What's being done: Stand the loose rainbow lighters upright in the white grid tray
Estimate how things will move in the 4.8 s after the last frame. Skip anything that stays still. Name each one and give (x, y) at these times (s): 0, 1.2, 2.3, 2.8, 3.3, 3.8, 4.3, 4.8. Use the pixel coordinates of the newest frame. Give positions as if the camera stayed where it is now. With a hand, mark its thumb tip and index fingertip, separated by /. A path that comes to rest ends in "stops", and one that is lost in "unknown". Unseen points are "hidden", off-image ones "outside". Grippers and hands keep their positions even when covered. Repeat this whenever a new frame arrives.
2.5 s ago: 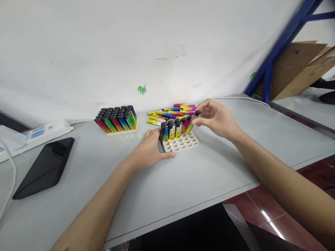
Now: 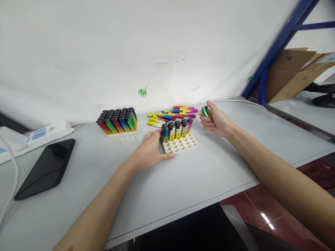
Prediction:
green-gold lighter: (206, 113) (209, 112) (199, 122) (191, 128) stops
magenta-gold lighter: (189, 115) (189, 115) (189, 115) (189, 115) (189, 115) (194, 116) (202, 115) (204, 115)
right hand: (203, 99)/(201, 113) (205, 103)/(211, 117) (197, 115)/(199, 120) (190, 127)/(193, 121) (194, 122)/(193, 117) (197, 118)/(201, 118) (198, 106)/(198, 114) (201, 104)/(203, 119)

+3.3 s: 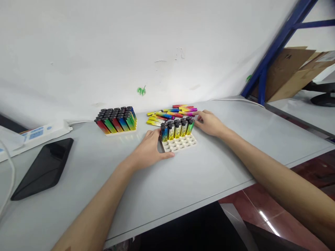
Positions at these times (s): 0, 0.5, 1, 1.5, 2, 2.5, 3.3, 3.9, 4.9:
magenta-gold lighter: (189, 114) (193, 115) (202, 113) (204, 114) (206, 112) (206, 113) (177, 128) (168, 136) (169, 136)
left hand: (175, 153)/(166, 132) (175, 153)/(167, 132) (175, 154)/(166, 133) (175, 153)/(166, 133) (175, 153)/(166, 133) (175, 153)/(167, 133) (175, 153)/(166, 133) (175, 154)/(167, 139) (174, 144)/(166, 140)
right hand: (193, 121)/(192, 116) (196, 117)/(200, 117) (198, 104)/(197, 113) (200, 102)/(202, 118) (204, 104)/(206, 116) (203, 106)/(205, 117) (180, 126)/(185, 120) (169, 139)/(169, 132) (169, 138)/(173, 135)

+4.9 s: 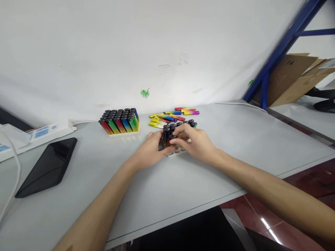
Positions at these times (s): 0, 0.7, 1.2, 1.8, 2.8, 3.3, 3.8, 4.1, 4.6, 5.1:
magenta-gold lighter: (192, 112) (192, 112) (197, 117) (212, 111) (209, 114) (208, 114) (209, 114) (182, 134) (175, 137) (175, 137)
left hand: (176, 146)/(168, 142) (173, 148)/(169, 136) (173, 147)/(169, 135) (172, 147)/(168, 135) (172, 147)/(168, 135) stops
right hand: (171, 140)/(175, 137) (201, 114)/(199, 109) (199, 120)/(201, 118) (211, 100)/(206, 110) (207, 103)/(209, 116) (207, 102)/(206, 116) (209, 100)/(209, 110) (183, 135)/(186, 128) (178, 139)/(177, 134) (179, 135)/(176, 130)

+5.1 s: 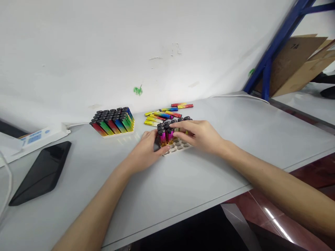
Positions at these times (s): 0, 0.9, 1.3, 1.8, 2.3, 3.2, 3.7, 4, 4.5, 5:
red-gold lighter: (186, 106) (187, 108) (198, 113) (205, 117) (201, 117) (210, 108) (207, 112) (209, 107) (209, 106) (208, 110)
right hand: (175, 134)/(171, 129) (192, 113)/(191, 106) (199, 113)/(201, 113) (201, 119)/(200, 115) (198, 120)/(201, 117) (201, 102)/(206, 104) (198, 99)/(203, 108) (207, 92)/(208, 111) (209, 91)/(212, 111) (208, 92)/(206, 111)

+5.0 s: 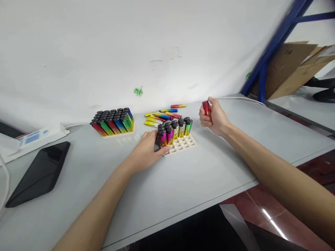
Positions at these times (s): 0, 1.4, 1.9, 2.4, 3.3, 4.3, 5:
red-gold lighter: (207, 111) (189, 147) (195, 165) (195, 149) (178, 133) stops
right hand: (207, 93)/(206, 112) (176, 134)/(184, 134) (177, 141)/(191, 145) (200, 154)/(198, 147) (178, 133)/(186, 128) (183, 107)/(193, 124) (179, 107)/(179, 107)

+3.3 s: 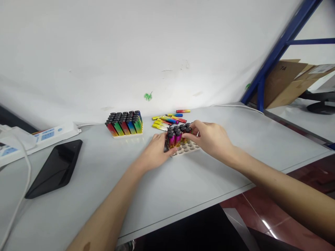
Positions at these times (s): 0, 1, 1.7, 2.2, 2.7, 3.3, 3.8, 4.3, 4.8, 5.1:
red-gold lighter: (183, 111) (183, 111) (182, 111) (196, 122) (200, 122) (205, 116) (206, 119) stops
right hand: (185, 135)/(192, 131) (191, 112)/(200, 128) (184, 112)/(184, 112) (196, 124)/(198, 121) (198, 124)/(198, 122) (198, 113)/(202, 118) (203, 108)/(206, 124) (202, 113)/(207, 124) stops

